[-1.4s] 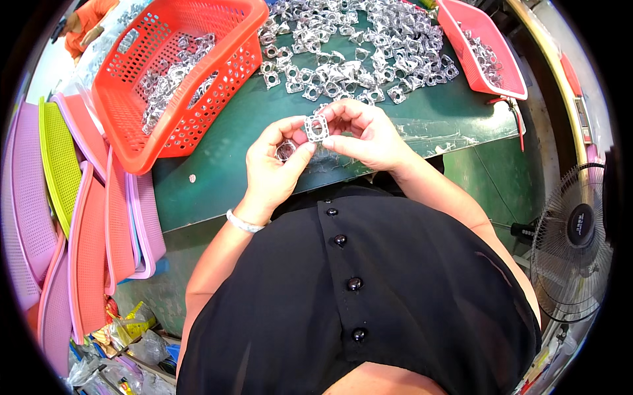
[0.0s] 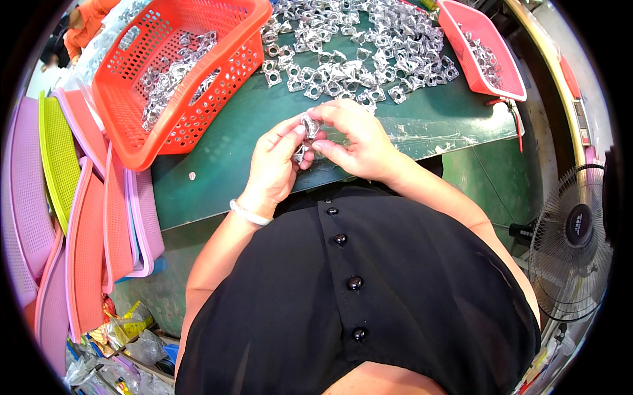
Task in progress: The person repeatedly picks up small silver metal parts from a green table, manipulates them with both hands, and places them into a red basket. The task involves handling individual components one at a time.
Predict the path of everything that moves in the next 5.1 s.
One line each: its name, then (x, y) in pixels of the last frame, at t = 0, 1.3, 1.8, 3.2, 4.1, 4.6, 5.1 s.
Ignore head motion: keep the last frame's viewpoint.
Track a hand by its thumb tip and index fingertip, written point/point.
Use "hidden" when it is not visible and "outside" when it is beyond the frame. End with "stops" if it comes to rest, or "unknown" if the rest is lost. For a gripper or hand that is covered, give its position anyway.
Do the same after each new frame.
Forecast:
small silver metal part: hidden (322, 113) (315, 115) (325, 140) (317, 127) (317, 130) (308, 137)
left hand: (302, 125)/(313, 115) (160, 41)/(141, 30) (316, 136)/(309, 120) (329, 156)/(323, 128) (319, 140)/(311, 118) (324, 150)/(309, 119) (317, 143)/(313, 117)
right hand: (319, 141)/(314, 115) (330, 111)/(323, 102) (325, 108)/(317, 102) (328, 127)/(321, 129) (333, 125)/(316, 124) (325, 133)/(315, 121) (350, 117)/(344, 94)

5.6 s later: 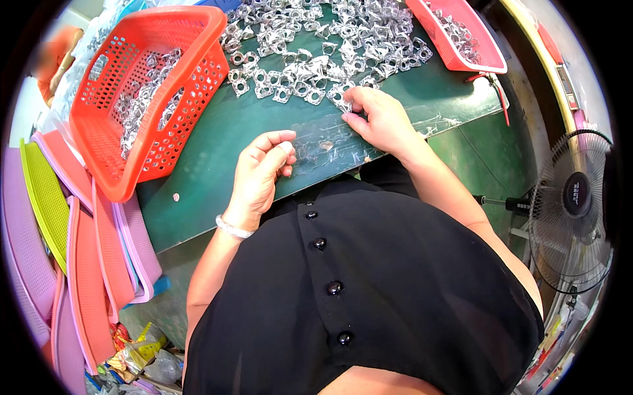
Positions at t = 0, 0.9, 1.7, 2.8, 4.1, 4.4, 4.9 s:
small silver metal part: (280, 147) (276, 155) (276, 160) (275, 161) (235, 151) hidden hidden
small silver metal part: (343, 104) (300, 132) (298, 136) (297, 135) (235, 130) hidden hidden
small silver metal part: hidden hidden hidden hidden (329, 106) (328, 107) (312, 122)
left hand: (286, 144)/(293, 135) (304, 140)/(302, 135) (304, 151)/(294, 128) (305, 154)/(290, 132) (231, 124)/(239, 102) (115, 74)/(106, 66) (311, 143)/(301, 122)
right hand: (350, 115)/(348, 98) (316, 136)/(305, 120) (312, 127)/(300, 102) (311, 133)/(298, 121) (342, 110)/(337, 94) (338, 113)/(331, 99) (324, 128)/(322, 113)

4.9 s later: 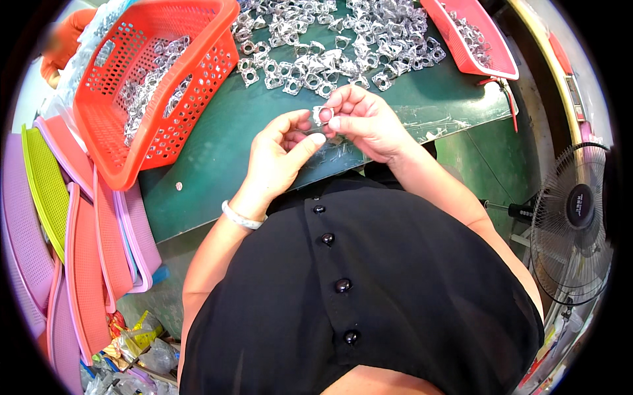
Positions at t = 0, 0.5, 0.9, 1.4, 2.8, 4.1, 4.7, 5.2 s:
small silver metal part: (323, 116) (308, 124) (309, 128) (309, 130) (312, 139) (312, 131) (310, 132) (307, 132)
left hand: (320, 137)/(311, 115) (308, 138)/(301, 113) (304, 142)/(302, 113) (306, 142)/(300, 116) (296, 138)/(304, 135) (300, 141)/(315, 143) (292, 135)/(314, 148) (289, 130)/(312, 147)
right hand: (335, 122)/(333, 107) (326, 130)/(320, 115) (325, 134)/(320, 120) (325, 136)/(322, 120) (323, 137)/(314, 124) (321, 123)/(307, 119) (319, 125)/(305, 120) (319, 132)/(301, 119)

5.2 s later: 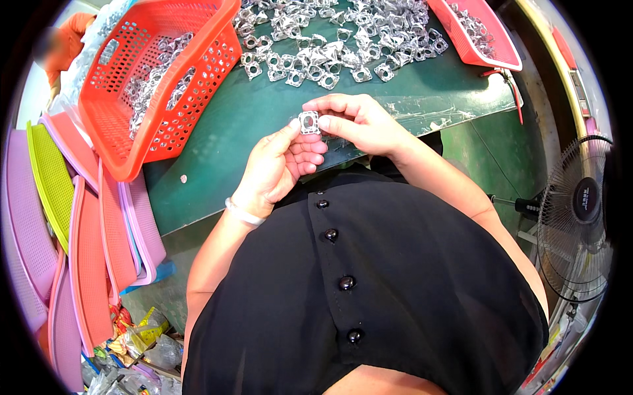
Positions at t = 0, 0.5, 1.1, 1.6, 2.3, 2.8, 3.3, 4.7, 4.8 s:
small silver metal part: (310, 122) (309, 120) (313, 123) (314, 124) (428, 34) hidden hidden hidden hidden
small silver metal part: (385, 72) (385, 72) (385, 72) (385, 72) (385, 72) (385, 72) (384, 78) (312, 88) (311, 92)
left hand: (292, 120)/(315, 137) (295, 120)/(315, 133) (302, 123)/(320, 138) (304, 125)/(320, 139) (282, 140)/(280, 133) (260, 143)/(258, 135) (253, 144)/(251, 137) (303, 94)/(308, 84) (302, 94)/(310, 90)
right hand: (322, 122)/(304, 109) (323, 132)/(304, 110) (327, 130)/(305, 109) (330, 130)/(305, 109) (427, 44)/(423, 22) (385, 62)/(372, 50) (387, 84)/(384, 82) (327, 102)/(313, 89) (328, 105)/(315, 97)

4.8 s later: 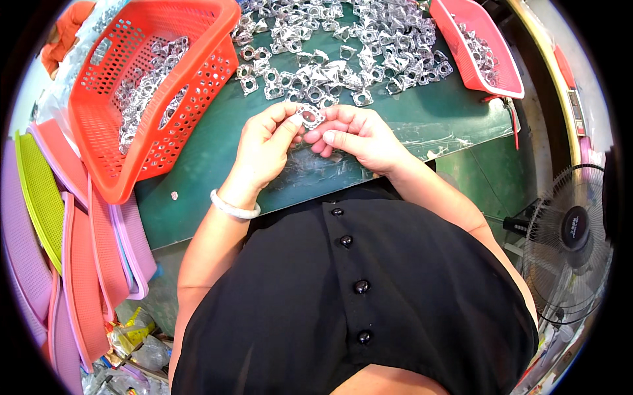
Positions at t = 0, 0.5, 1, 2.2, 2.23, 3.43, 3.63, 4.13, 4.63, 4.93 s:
small silver metal part: (310, 117) (318, 121) (312, 125) (292, 141) (292, 141) (299, 150) (299, 149) (293, 148) (258, 141) (230, 136)
small silver metal part: (328, 102) (328, 102) (328, 102) (320, 121) (320, 122) (323, 128) (323, 128) (319, 125) (308, 124) (227, 85)
left hand: (299, 117)/(308, 113) (301, 120)/(315, 113) (296, 114)/(311, 107) (320, 131)/(314, 115) (319, 132)/(313, 116) (327, 144)/(317, 114) (326, 144)/(317, 114) (325, 143)/(317, 118) (309, 136)/(307, 119) (200, 90)/(243, 79)
right hand: (326, 131)/(312, 121) (331, 125)/(317, 136) (324, 140)/(319, 127) (330, 129)/(321, 122) (330, 131)/(320, 122) (329, 133)/(315, 127) (329, 133)/(314, 127) (329, 135)/(317, 129) (361, 142)/(355, 134) (456, 312)/(460, 319)

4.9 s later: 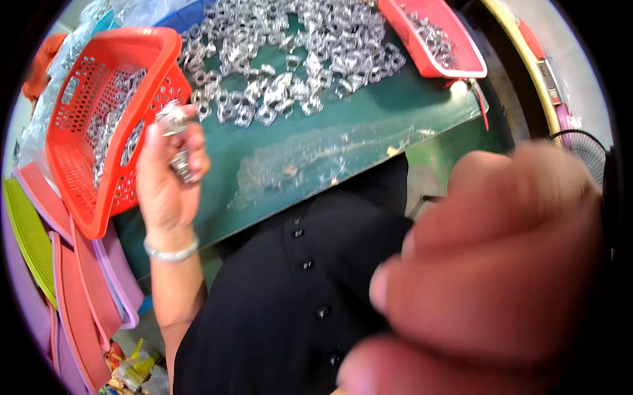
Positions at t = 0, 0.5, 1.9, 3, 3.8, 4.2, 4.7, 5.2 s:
small silver metal part: (172, 118) (67, 124) hidden hidden hidden hidden hidden hidden
small silver metal part: (243, 116) (243, 116) (225, 125) (261, 138) (268, 144) (266, 144) (263, 143) (263, 148)
left hand: (149, 127)/(188, 109) (71, 123)/(69, 117) (224, 123)/(226, 120) (260, 138)/(277, 131) (254, 146)/(275, 134) (258, 148)/(266, 125) (259, 148)/(261, 124) (266, 152)/(265, 126)
right hand: (401, 322)/(398, 331) (409, 310)/(405, 316) (301, 160)/(291, 148) (270, 157)/(263, 125) (281, 157)/(261, 129) (283, 157)/(261, 129) (281, 149)/(270, 137) (280, 150)/(275, 148)

